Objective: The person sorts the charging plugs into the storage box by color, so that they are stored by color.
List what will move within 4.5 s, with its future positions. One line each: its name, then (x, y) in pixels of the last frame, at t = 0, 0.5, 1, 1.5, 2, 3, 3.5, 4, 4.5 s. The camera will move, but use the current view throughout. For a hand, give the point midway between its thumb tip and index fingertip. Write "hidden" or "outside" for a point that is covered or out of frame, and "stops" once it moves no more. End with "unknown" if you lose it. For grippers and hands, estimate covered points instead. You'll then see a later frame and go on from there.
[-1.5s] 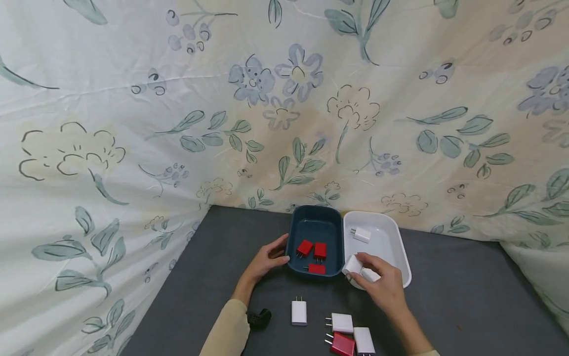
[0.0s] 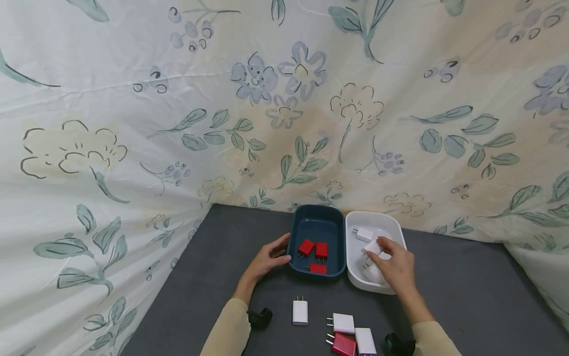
right hand: (376, 246) (383, 244) (381, 251) (371, 261) (365, 270) (349, 295) (344, 304) (341, 315) (343, 320)

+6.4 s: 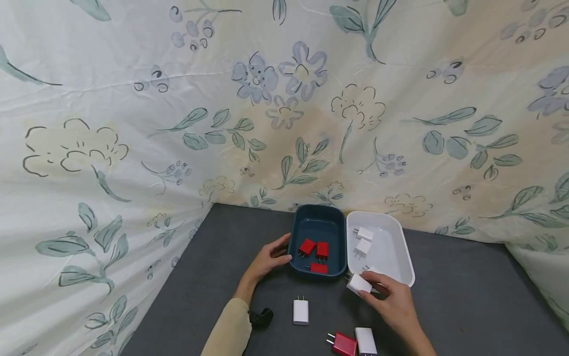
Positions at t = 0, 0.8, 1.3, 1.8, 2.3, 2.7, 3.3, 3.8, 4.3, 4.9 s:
white charging plug: (359, 286) (376, 269) (381, 265) (385, 260) (391, 255) (387, 274) stops
right hand: (362, 286) (379, 269) (386, 266) (391, 260) (396, 255) (397, 254) (382, 267) (373, 283) (363, 297) (358, 318)

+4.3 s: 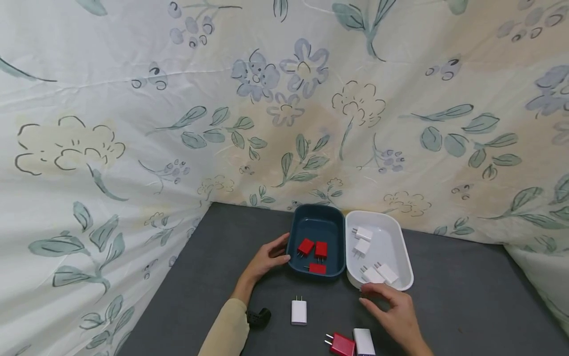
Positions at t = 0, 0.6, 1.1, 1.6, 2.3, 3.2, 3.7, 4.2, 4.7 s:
white charging plug: (364, 341) (364, 341) (364, 341) (364, 340) (364, 339) (361, 317) (361, 306) (362, 290) (367, 276)
right hand: (364, 296) (359, 317) (358, 329) (363, 333) (367, 336) (364, 316) (364, 305) (366, 291) (371, 277)

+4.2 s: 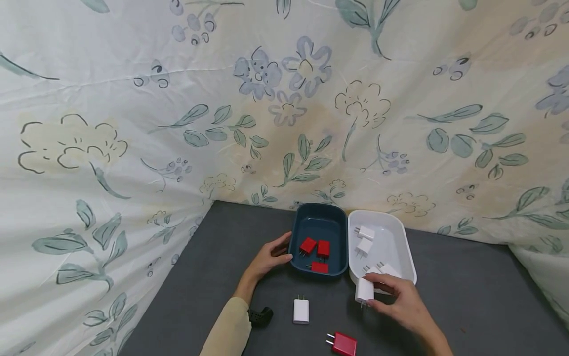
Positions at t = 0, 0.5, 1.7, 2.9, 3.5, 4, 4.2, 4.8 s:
white charging plug: (365, 291) (370, 276) (381, 254) (384, 244) stops
right hand: (368, 291) (373, 277) (385, 255) (389, 243) (397, 239) (389, 243) (384, 244) (367, 250)

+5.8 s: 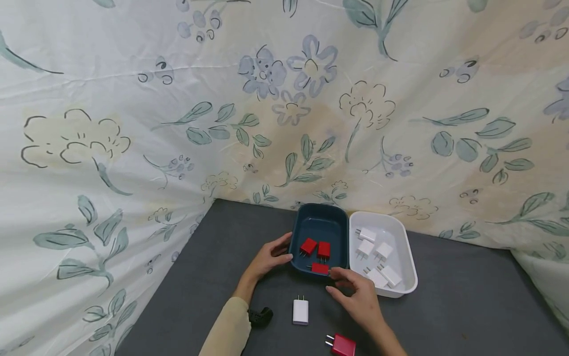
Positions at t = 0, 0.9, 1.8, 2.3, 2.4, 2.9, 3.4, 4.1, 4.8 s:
white charging plug: (300, 311) (300, 311) (300, 312) (301, 311) (302, 308) (309, 300) (315, 292) (324, 283) (339, 270)
right hand: (330, 280) (308, 299) (303, 314) (304, 312) (305, 310) (315, 300) (321, 294) (331, 286) (347, 272)

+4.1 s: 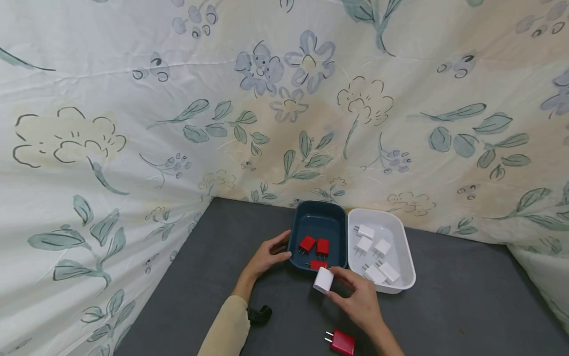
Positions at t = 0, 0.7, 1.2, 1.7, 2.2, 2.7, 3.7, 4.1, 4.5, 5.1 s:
white charging plug: (324, 280) (338, 267) (348, 261) (356, 255) (364, 251) (366, 249) (357, 259) stops
right hand: (330, 283) (346, 269) (357, 262) (366, 256) (373, 254) (376, 251) (369, 255) (364, 261) (361, 266) (355, 277)

